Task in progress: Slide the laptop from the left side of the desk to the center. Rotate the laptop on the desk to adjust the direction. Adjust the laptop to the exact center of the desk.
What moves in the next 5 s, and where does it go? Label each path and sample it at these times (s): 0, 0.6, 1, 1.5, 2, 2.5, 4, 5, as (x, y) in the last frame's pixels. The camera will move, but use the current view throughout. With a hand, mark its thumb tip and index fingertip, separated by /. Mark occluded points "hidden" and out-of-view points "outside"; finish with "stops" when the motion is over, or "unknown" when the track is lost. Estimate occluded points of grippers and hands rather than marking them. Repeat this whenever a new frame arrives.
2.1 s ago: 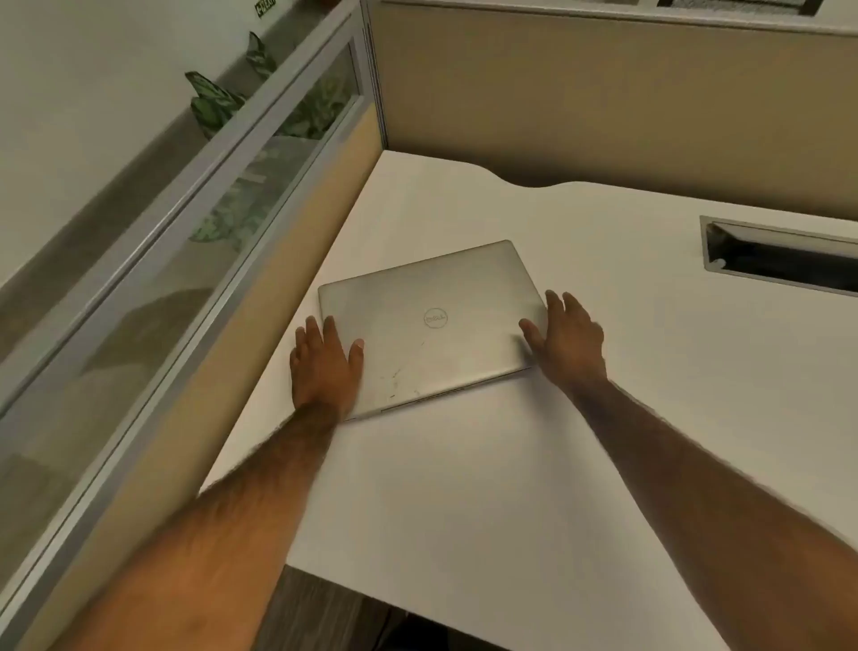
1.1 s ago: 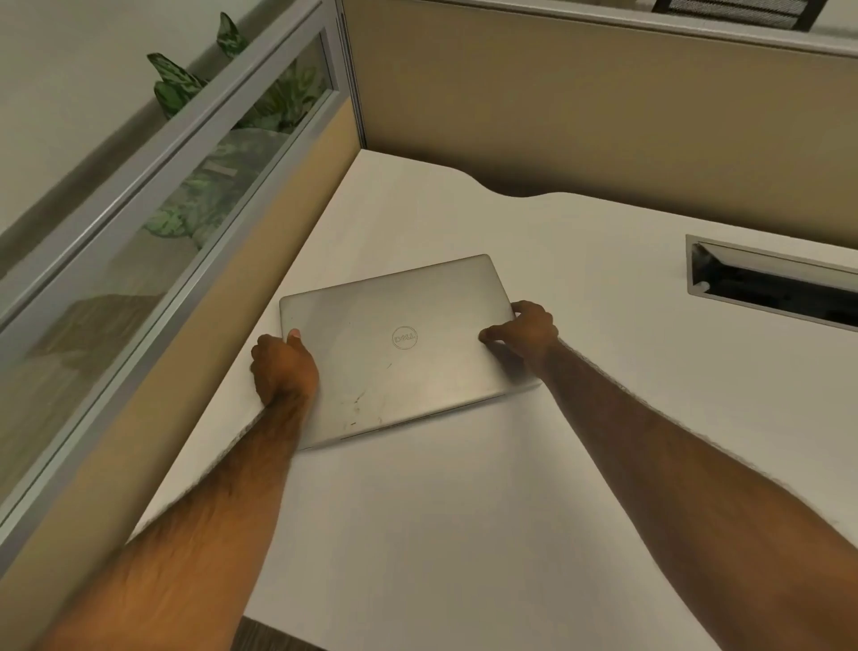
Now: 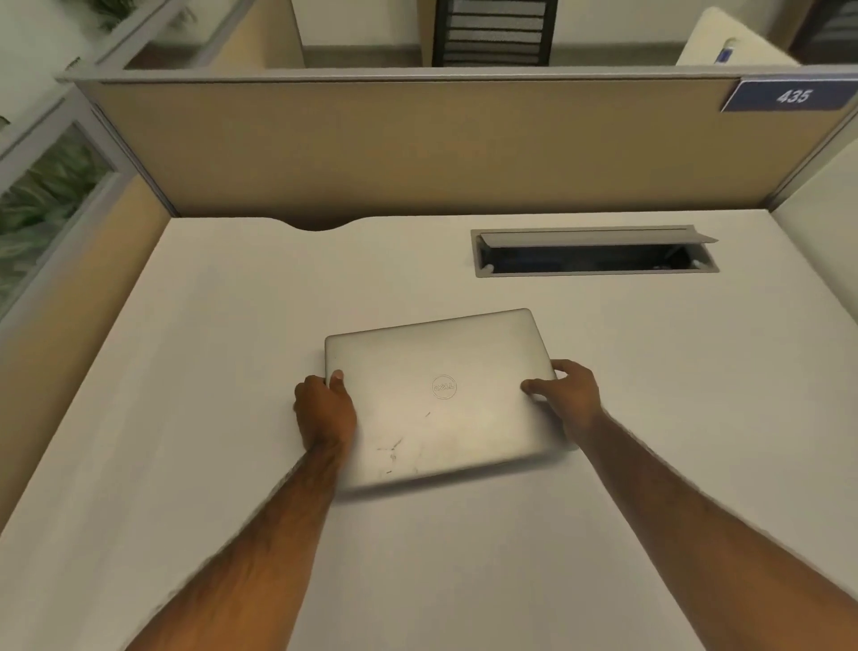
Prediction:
silver Dell laptop: (444, 388) (495, 395) (498, 395) (495, 393) (494, 394) (494, 394) (505, 388) (501, 391)
left hand: (333, 370)/(328, 391) (395, 387)/(376, 403) (401, 415)/(375, 431) (404, 421)/(375, 435) (405, 422)/(372, 434) (447, 358)/(436, 343) (454, 374)/(427, 349) (454, 395)/(420, 376)
right hand: (521, 389)/(539, 370) (574, 388)/(585, 369) (565, 365)/(576, 348) (555, 358)/(568, 343) (566, 365)/(584, 350) (562, 431)/(577, 456) (558, 372)/(584, 394) (547, 378)/(584, 374)

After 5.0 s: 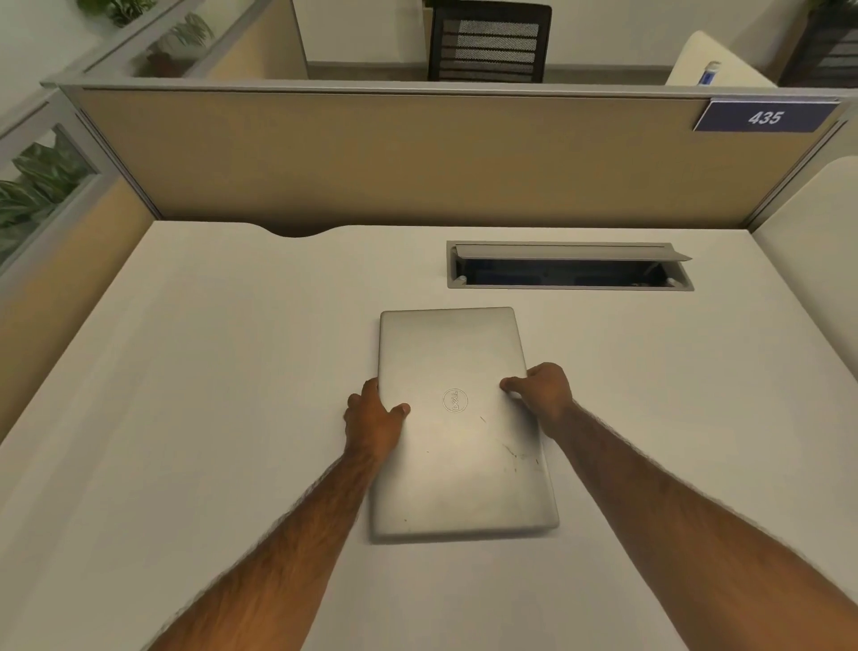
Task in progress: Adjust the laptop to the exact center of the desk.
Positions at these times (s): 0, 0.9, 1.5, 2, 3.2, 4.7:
left hand: (406, 404)/(376, 383) (417, 417)/(379, 399) (432, 449)/(388, 442) (434, 461)/(402, 453) (377, 373)/(356, 361) (368, 371)/(347, 365)
right hand: (503, 390)/(537, 387) (490, 375)/(521, 378) (463, 348)/(481, 336) (454, 346)/(470, 334) (534, 440)/(574, 447) (538, 389)/(559, 385)

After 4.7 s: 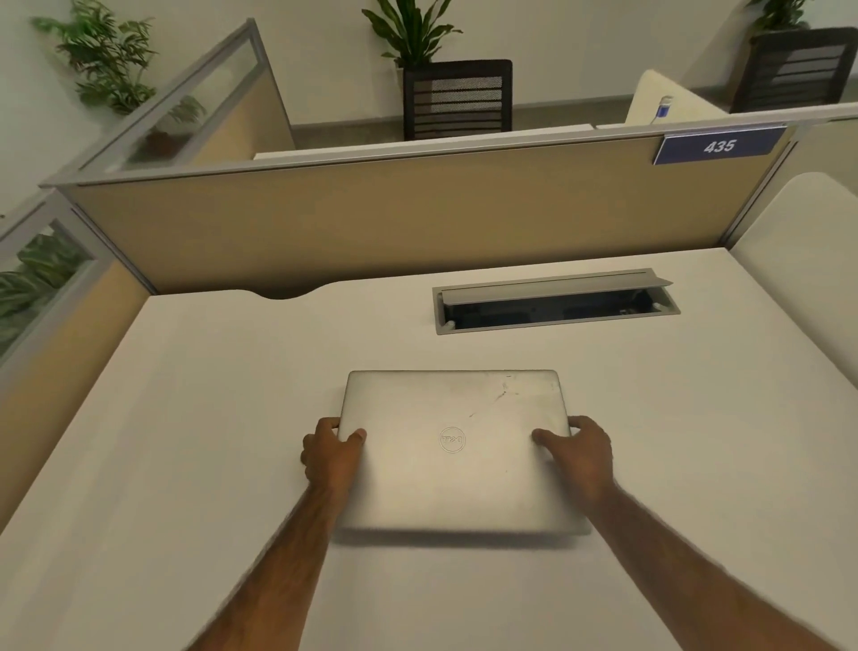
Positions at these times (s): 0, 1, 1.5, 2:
left hand: (361, 431)/(341, 425) (363, 448)/(339, 441) (364, 453)/(341, 445) (367, 455)/(340, 446)

